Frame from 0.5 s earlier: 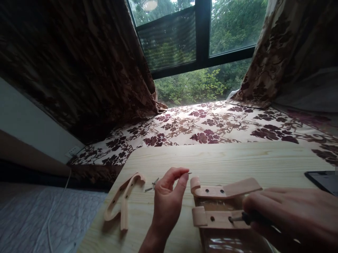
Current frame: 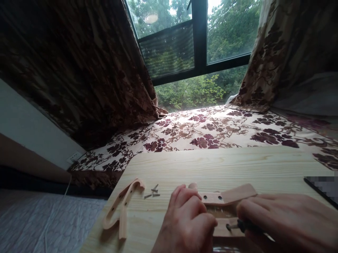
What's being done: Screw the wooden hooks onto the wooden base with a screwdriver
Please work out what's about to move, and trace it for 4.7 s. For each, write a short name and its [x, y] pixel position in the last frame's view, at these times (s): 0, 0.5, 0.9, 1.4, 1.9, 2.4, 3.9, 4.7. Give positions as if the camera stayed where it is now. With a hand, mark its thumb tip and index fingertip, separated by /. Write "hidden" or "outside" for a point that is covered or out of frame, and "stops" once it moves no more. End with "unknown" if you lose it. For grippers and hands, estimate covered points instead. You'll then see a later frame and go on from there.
black-handled screwdriver: hidden [242, 224] [234, 211] [232, 218] [231, 217] [235, 217] [235, 220] [237, 215]
curved wooden hook: [224, 227] [225, 225] [226, 222] [226, 225] [226, 222] [228, 222] [229, 225] [231, 223]
left hand: [208, 218]/[215, 229] [208, 223]/[213, 237] [206, 219]/[213, 229] [209, 219]/[215, 231] [208, 215]/[214, 228] [208, 216]/[214, 227] [212, 219]/[215, 232] [212, 217]/[215, 230]

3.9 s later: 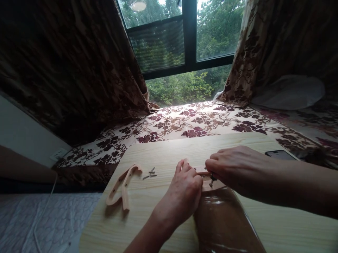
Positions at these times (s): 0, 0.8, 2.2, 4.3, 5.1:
black-handled screwdriver: [214, 176] [216, 174] [241, 173] [216, 176] [212, 176]
right hand: [222, 173]/[223, 179] [215, 167]/[223, 173] [247, 174]/[237, 174] [219, 174]/[211, 181] [218, 173]/[213, 178]

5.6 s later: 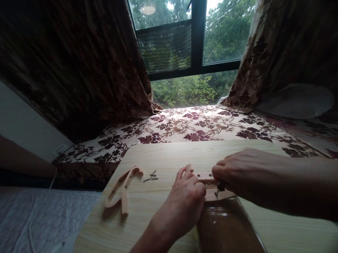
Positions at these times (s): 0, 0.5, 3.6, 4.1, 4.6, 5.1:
black-handled screwdriver: [221, 186] [220, 185] hidden hidden [241, 206] [232, 203]
curved wooden hook: [215, 195] [216, 195] [223, 186] [222, 193] [219, 193] [215, 194]
left hand: [200, 192]/[205, 202] [203, 192]/[205, 201] [194, 195]/[203, 192] [204, 193]/[208, 204] [206, 192]/[209, 197] [206, 194]/[207, 201]
right hand: [231, 185]/[225, 188] [219, 179]/[225, 183] unknown

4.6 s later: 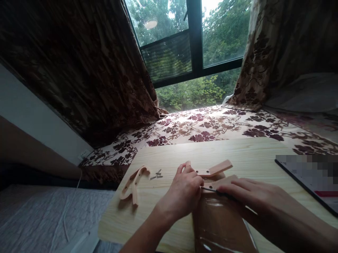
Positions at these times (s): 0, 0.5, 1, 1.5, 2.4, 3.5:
black-handled screwdriver: [222, 193] [217, 191] [214, 187] [212, 184] [203, 185] [205, 180]
curved wooden hook: [212, 186] [209, 186] [206, 187] [203, 190] stops
left hand: [201, 185]/[204, 189] [201, 186]/[202, 192] [198, 190]/[206, 188] [194, 194]/[195, 184] [199, 190]/[200, 190] [196, 200]/[196, 190]

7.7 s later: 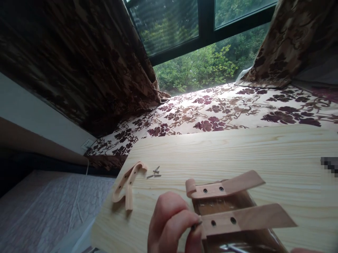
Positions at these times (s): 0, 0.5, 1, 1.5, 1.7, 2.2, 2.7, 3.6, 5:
black-handled screwdriver: hidden hidden outside [262, 252] [257, 252] [228, 238] [225, 244] [215, 241] hidden
curved wooden hook: [238, 220] [247, 231] [240, 225] [228, 227] [226, 229] [226, 226] [226, 229] [224, 224] [219, 225]
left hand: [199, 217]/[204, 219] [222, 230]/[229, 233] [215, 225]/[217, 232] [212, 223]/[214, 232] [212, 227]/[215, 234] [211, 226]/[214, 231] [211, 225]/[214, 238] [208, 222]/[214, 229] [207, 223]/[214, 227]

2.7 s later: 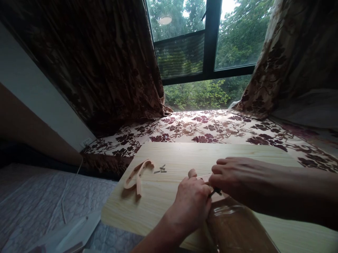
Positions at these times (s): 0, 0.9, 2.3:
right hand: [222, 184]/[220, 195] [223, 187]/[216, 190] [215, 182]/[213, 186]

